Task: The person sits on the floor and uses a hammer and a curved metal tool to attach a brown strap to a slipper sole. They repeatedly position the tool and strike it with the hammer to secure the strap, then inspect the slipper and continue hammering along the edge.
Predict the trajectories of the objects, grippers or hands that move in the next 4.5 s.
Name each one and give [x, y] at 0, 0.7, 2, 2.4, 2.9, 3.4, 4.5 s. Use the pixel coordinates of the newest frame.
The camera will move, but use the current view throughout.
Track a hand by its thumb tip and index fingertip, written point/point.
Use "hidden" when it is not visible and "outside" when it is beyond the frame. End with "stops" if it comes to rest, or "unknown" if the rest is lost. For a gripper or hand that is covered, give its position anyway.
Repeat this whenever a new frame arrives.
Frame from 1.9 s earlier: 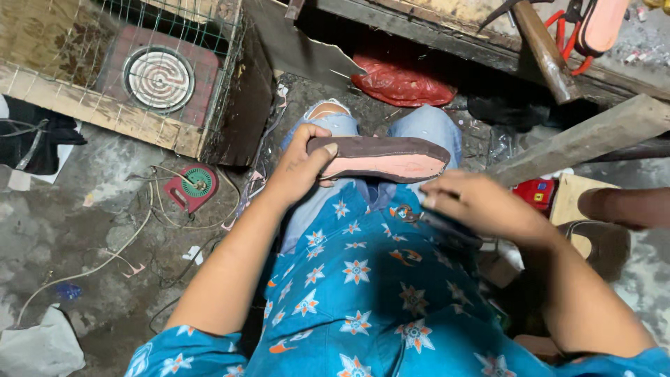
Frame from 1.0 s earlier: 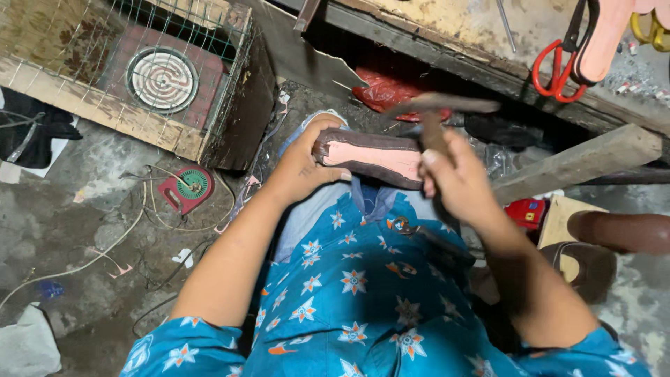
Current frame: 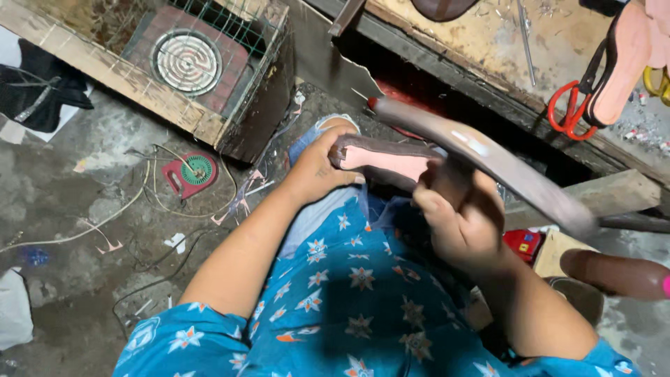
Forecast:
brown shoe on a wooden last: [389, 162] [372, 159] [400, 202] [398, 212] [398, 211] [441, 181] [444, 184]
wooden-handled cobbler's hammer: [459, 173] [516, 65] [527, 93] stops
metal pincers with grey handles: [429, 252] [429, 252] [426, 260] [474, 246] [513, 225] [459, 200] [459, 200]
left hand: [362, 181]/[357, 134] [356, 176]/[354, 124] [433, 191]/[445, 145] [425, 205]/[454, 157] [431, 201]/[452, 156] [430, 201]/[457, 162] [431, 204]/[464, 170]
right hand: [416, 197]/[424, 161] [508, 81]/[534, 49] [415, 273]/[426, 252] [474, 266]/[455, 236] [490, 212]/[483, 183] [452, 211]/[462, 195] [463, 215]/[465, 213]

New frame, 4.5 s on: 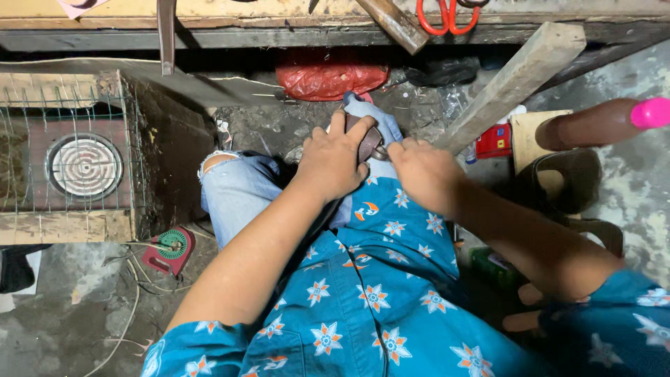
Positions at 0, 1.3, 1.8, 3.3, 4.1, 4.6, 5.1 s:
brown shoe on a wooden last: [362, 145] [360, 139] [360, 139] [355, 148] [350, 153] [335, 186] [318, 190]
metal pincers with grey handles: [385, 152] [385, 150] [378, 151] [374, 153] [373, 163] [361, 191] [345, 194]
left hand: [361, 171]/[373, 121] [366, 154]/[373, 123] [363, 155]/[371, 124] [362, 152]/[365, 127] [356, 160]/[360, 132] [339, 196]/[348, 163] [321, 200]/[314, 161]
right hand: [400, 162]/[401, 158] [398, 165]/[397, 153] [388, 167]/[390, 163] [381, 165]/[386, 154] [380, 176]/[383, 162] [373, 195]/[378, 185] [356, 211]/[351, 188]

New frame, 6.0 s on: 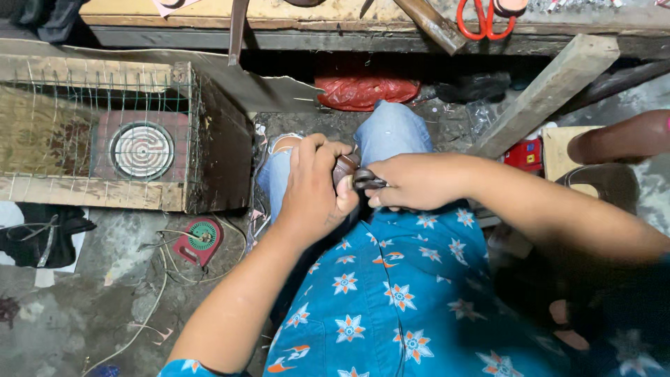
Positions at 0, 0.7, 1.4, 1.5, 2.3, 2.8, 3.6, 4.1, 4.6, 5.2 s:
brown shoe on a wooden last: [345, 176] [346, 169] [336, 160] [334, 159] [333, 156] [331, 155] [331, 149] [315, 133] [293, 155] [266, 156]
wooden-handled cobbler's hammer: [425, 19] [425, 19] hidden hidden [456, 157] [446, 174] [479, 179] [429, 121] [380, 143] [361, 134]
metal pincers with grey handles: [371, 181] [409, 213] [423, 217] stops
left hand: [349, 183]/[344, 146] [359, 178]/[341, 130] [375, 175]/[373, 125] [375, 180]/[368, 128] [373, 174]/[359, 139] [373, 171]/[355, 131] [374, 163]/[359, 127] [337, 156]/[300, 103] [319, 172]/[279, 125] [291, 182]/[242, 123]
right hand: [375, 204]/[375, 196] [412, 235]/[415, 211] unknown

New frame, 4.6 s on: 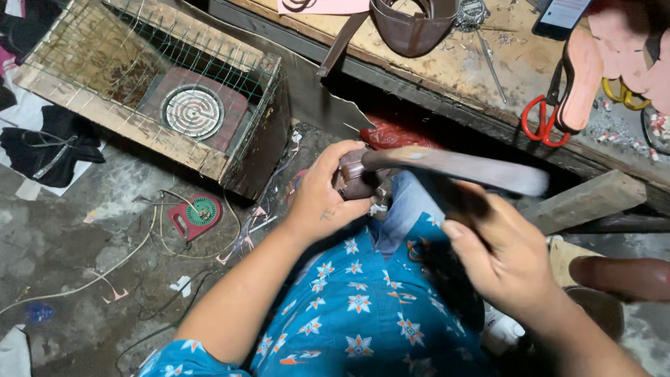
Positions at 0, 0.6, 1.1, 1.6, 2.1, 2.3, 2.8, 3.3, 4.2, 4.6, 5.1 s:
brown shoe on a wooden last: [358, 176] [340, 168] [314, 200] [311, 180] [312, 173] [303, 179] [307, 161] [320, 160] [379, 235] [363, 213] [328, 155]
wooden-handled cobbler's hammer: [461, 197] [436, 182] [410, 165] [376, 174] [395, 197] [334, 180] [377, 154] [441, 110] [500, 97] stops
left hand: [374, 199]/[359, 146] [351, 198]/[333, 133] [284, 133]/[316, 139] [254, 127]/[280, 123] [237, 120]/[268, 130] [230, 113]/[260, 130] [277, 59]/[304, 85] [293, 92]/[342, 111] [374, 251]/[394, 227] [363, 188]/[381, 184] [263, 118]/[319, 105]
right hand: [450, 225]/[458, 183] [446, 218]/[455, 172] [406, 198]/[413, 153] [375, 201]/[379, 171] [374, 206]/[384, 186] [344, 211]/[351, 192] [385, 177]/[388, 142] [433, 131]/[452, 87] [411, 234]/[383, 189] [395, 182]/[378, 156] [378, 193]/[366, 176]

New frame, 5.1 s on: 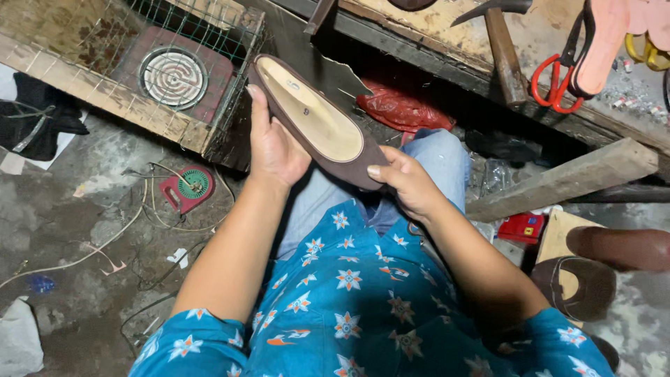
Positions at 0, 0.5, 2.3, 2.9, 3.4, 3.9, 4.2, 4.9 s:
brown shoe on a wooden last: [316, 124] [387, 193] [391, 155] [388, 155] [390, 162] [383, 153] [382, 151] [386, 155]
wooden-handled cobbler's hammer: [504, 50] [504, 50] [528, 90] [455, 185] [446, 148] [444, 191] [449, 192] [477, 167]
left hand: [241, 81]/[305, 67] [355, 156]/[406, 179] [384, 173]/[377, 143] [383, 174]/[376, 147] [382, 176]/[377, 145] [399, 153]/[365, 141] [401, 154]/[369, 138] [384, 169]/[376, 145]
right hand: [370, 164]/[358, 146] [416, 85]/[393, 101] [505, 82]/[528, 64] [450, 205]/[452, 197] [439, 172]/[449, 182] [439, 206]/[451, 194] [436, 205]/[444, 193] [473, 194]/[486, 165]

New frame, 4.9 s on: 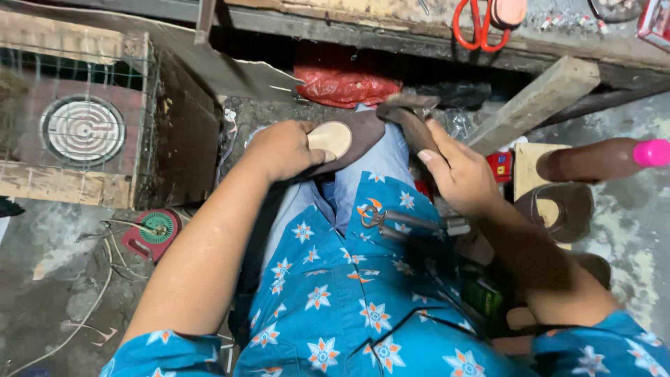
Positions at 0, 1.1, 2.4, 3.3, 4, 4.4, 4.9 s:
brown shoe on a wooden last: [327, 143] [324, 144] [324, 151] [325, 145] [240, 157] [226, 163] [222, 167]
wooden-handled cobbler's hammer: [416, 131] [415, 162] [423, 138] [445, 144] [387, 151] [326, 154] [328, 150]
left hand: [327, 159]/[314, 136] [323, 155]/[317, 138] [323, 174]/[329, 131] [323, 186]/[315, 125] [257, 170]/[229, 138] [244, 170]/[214, 138] [219, 165]/[187, 141]
right hand: [422, 158]/[427, 125] [416, 182]/[415, 161] [433, 168]/[439, 126] [445, 173]/[457, 138] [380, 192]/[382, 138] [347, 189]/[342, 144] [335, 179]/[334, 131]

